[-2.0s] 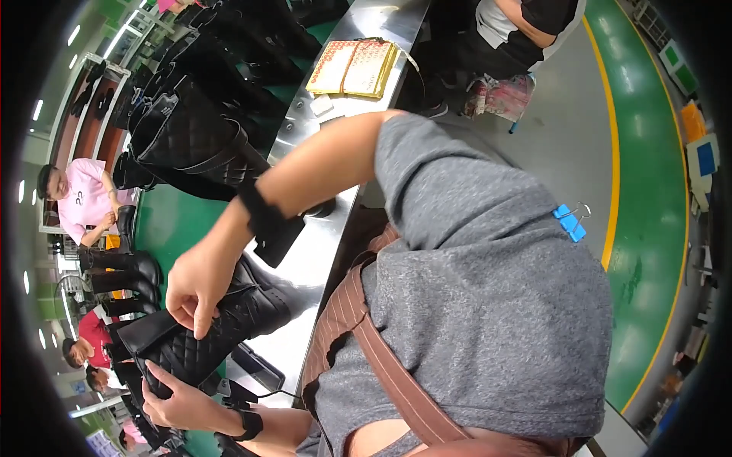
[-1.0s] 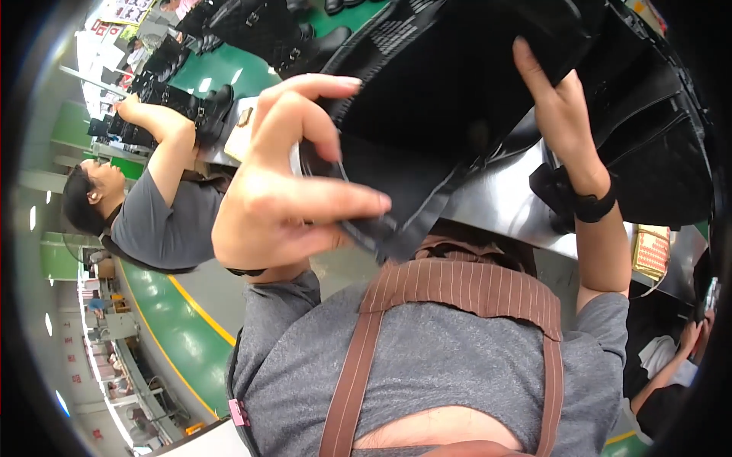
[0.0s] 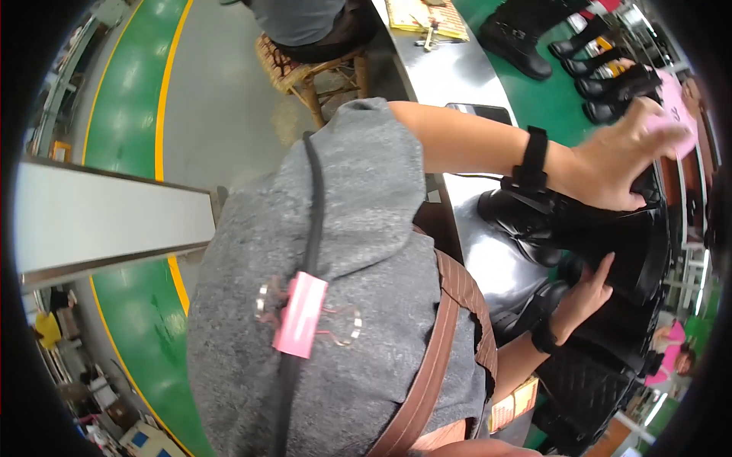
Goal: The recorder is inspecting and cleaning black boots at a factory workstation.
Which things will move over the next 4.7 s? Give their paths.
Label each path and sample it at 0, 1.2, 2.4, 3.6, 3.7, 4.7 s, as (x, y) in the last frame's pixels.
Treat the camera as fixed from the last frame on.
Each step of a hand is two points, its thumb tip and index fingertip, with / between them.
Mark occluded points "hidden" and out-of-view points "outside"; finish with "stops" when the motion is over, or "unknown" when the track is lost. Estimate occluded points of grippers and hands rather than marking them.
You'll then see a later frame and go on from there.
tall black quilted boot: (589, 234) (554, 191) (576, 198) (576, 168) stops
tall black quilted boot: (583, 383) (583, 383) (583, 383) (580, 381) (580, 381) (554, 362)
left hand: (638, 203)/(679, 135) (493, 227)/(505, 198) (650, 178)/(653, 148) (601, 331)/(606, 320) (607, 327)/(608, 320) (504, 309)/(497, 305)
right hand: (589, 261)/(611, 249) (578, 254)/(555, 262) (626, 216)/(626, 223) (551, 432)/(550, 433) (552, 436)/(550, 435) (493, 325)/(506, 327)

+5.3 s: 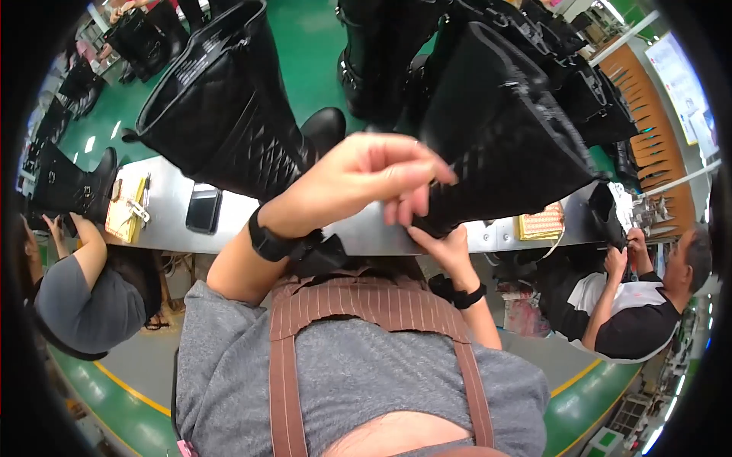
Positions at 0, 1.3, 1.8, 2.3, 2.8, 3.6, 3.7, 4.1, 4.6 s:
tall black quilted boot: (231, 123) (255, 163) (228, 161) (470, 177) (464, 151) (290, 94) (292, 95) (296, 62) (335, 64)
tall black quilted boot: (503, 143) (467, 162) (369, 99) (410, 84) (406, 234) (406, 76) (406, 79) (417, 57) (428, 71)
left hand: (424, 171)/(439, 184) (310, 190)/(328, 172) (326, 199)/(321, 176) (313, 194)/(299, 152) (282, 162)/(324, 154) (247, 171)/(282, 148) (251, 170)/(283, 149) (257, 171)/(278, 149) (274, 170)/(316, 157)
right hand: (413, 229)/(422, 207) (420, 211)/(399, 193) (371, 195)/(401, 135) (428, 161)/(391, 154) (454, 183)/(422, 167) (449, 166)/(420, 152) (448, 168)/(418, 153) (444, 172)/(415, 158) (425, 189)/(402, 160)

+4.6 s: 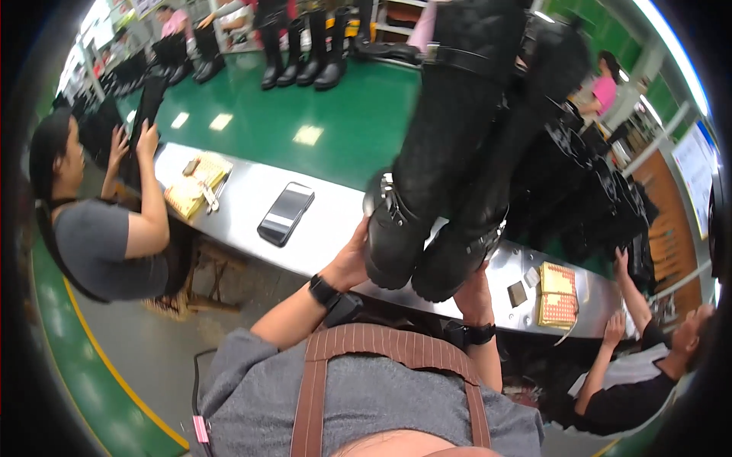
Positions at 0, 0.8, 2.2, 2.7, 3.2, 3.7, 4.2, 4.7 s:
tall black quilted boot: (440, 149) (496, 182) (381, 203) (381, 159) (276, 103) (356, 49) (353, 62) (358, 68)
tall black quilted boot: (498, 171) (447, 279) (441, 213) (424, 184) (327, 123) (373, 58) (377, 61) (378, 71)
left hand: (367, 214)/(401, 215) (388, 190)/(382, 163) (387, 265)/(371, 222) (401, 211)/(389, 192) (316, 106)/(305, 114) (382, 77)/(364, 62) (370, 118)/(367, 102) (392, 156)/(395, 140)
right hand: (478, 261)/(462, 237) (455, 237)/(466, 216) (385, 289)/(433, 247) (386, 295)/(421, 250) (437, 292)/(442, 284) (435, 314)/(437, 310) (436, 313)/(440, 311) (436, 290)/(439, 289)

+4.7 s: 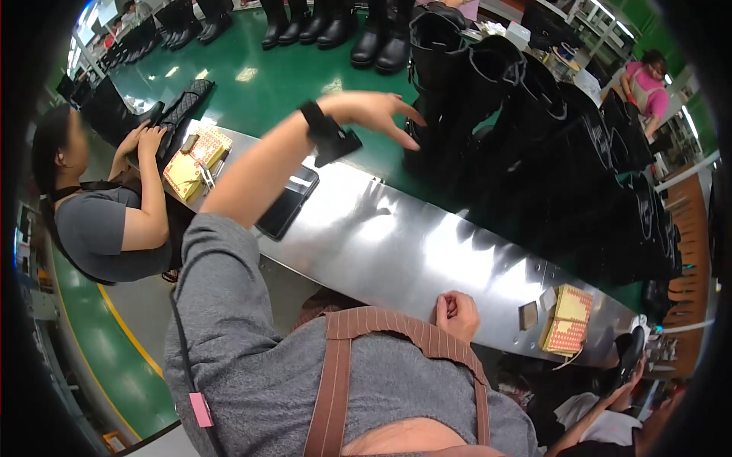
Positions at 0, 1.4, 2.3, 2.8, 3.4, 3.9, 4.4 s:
pair of black buckled boots: (460, 103) (351, 60) (338, 99) stops
tall black quilted boot: (520, 126) (520, 126) (479, 152) (413, 204) (411, 202) (395, 192) (414, 204)
tall black quilted boot: hidden (533, 150) (511, 187) (550, 259) (574, 293) stops
left hand: (410, 145)/(417, 121) (379, 136)/(358, 124) (499, 189)/(482, 178) (419, 247)/(430, 226) (415, 277)/(402, 228) (404, 277)/(399, 241) (404, 275)/(396, 237)
right hand: (442, 299)/(446, 299) (440, 297)/(445, 299) (447, 283)/(513, 251) (488, 279)/(508, 266) (501, 331)/(521, 338) (418, 261)/(416, 275) (461, 249)/(446, 276)

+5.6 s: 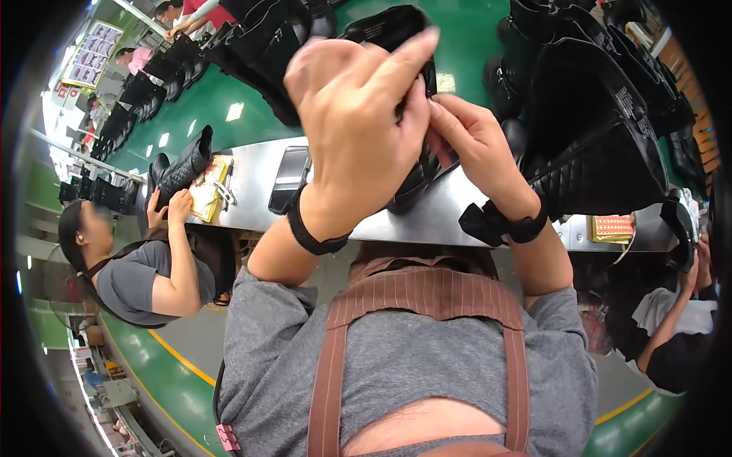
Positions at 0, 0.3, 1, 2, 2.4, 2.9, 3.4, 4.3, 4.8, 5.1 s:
tall black quilted boot: (406, 103) (390, 108) (406, 104) (418, 106) (408, 112) (375, 118) (375, 118) (375, 118) (375, 118) (360, 130)
tall black quilted boot: (589, 143) (589, 143) (589, 143) (589, 143) (589, 143) (599, 164) (592, 148) (603, 151) (569, 152) (556, 145)
left hand: (409, 92)/(412, 38) (416, 192)/(350, 123) (405, 192)/(381, 150) (397, 28)/outside (360, 30)/outside (465, 229)/(480, 210) (520, 185)/(511, 185) (576, 115)/(580, 152) (393, 216)/(370, 196) (419, 190)/(410, 161)
right hand: (430, 105)/(420, 134) (445, 106)/(438, 140) (485, 78)/(480, 120) (518, 86)/(510, 119) (477, 114)/(451, 124) (541, 217)/(560, 233) (524, 210)/(537, 196) (511, 217)/(522, 201) (506, 223)/(512, 202) (486, 205)/(494, 183)

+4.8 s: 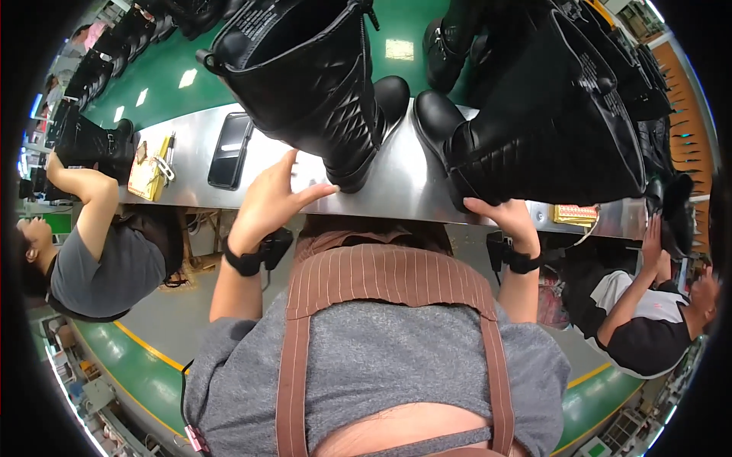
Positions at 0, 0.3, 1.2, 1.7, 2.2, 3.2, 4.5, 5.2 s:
tall black quilted boot: (315, 91) (302, 91) (276, 114) (289, 91) (291, 94) (291, 94) (291, 94) (293, 118)
tall black quilted boot: (543, 131) (530, 123) (539, 144) (543, 148) (540, 154) (543, 171) (548, 170) (520, 154)
left hand: (338, 188)/(314, 166) (367, 159)/(360, 128) (335, 148)/(355, 124) (341, 155)/(319, 128) (421, 192)/(429, 158) (452, 167)/(447, 159) (393, 183)/(382, 160) (321, 137)/(349, 126)
right hand: (463, 198)/(470, 176) (442, 178)/(452, 155) (467, 181)/(451, 168) (470, 184)/(466, 173) (486, 201)/(480, 196) (466, 209)/(467, 173) (480, 203)/(483, 184) (486, 189)/(466, 174)

